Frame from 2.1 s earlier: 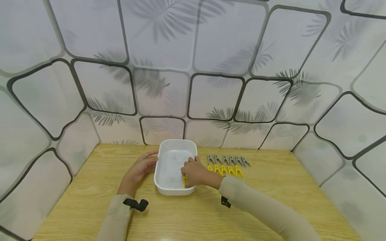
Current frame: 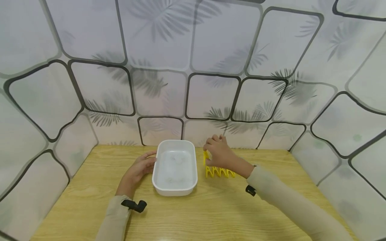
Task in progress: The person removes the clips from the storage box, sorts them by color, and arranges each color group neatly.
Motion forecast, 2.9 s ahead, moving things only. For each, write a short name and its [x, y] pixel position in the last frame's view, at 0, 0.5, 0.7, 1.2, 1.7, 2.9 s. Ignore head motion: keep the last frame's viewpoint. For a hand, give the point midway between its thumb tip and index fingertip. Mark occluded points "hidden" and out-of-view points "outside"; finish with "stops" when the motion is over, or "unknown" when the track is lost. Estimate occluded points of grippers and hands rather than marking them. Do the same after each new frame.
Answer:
yellow plastic clip: [206, 157] [233, 162] [240, 165] [244, 170] stops
right hand: [206, 155] [234, 160] [241, 163] [244, 169] stops

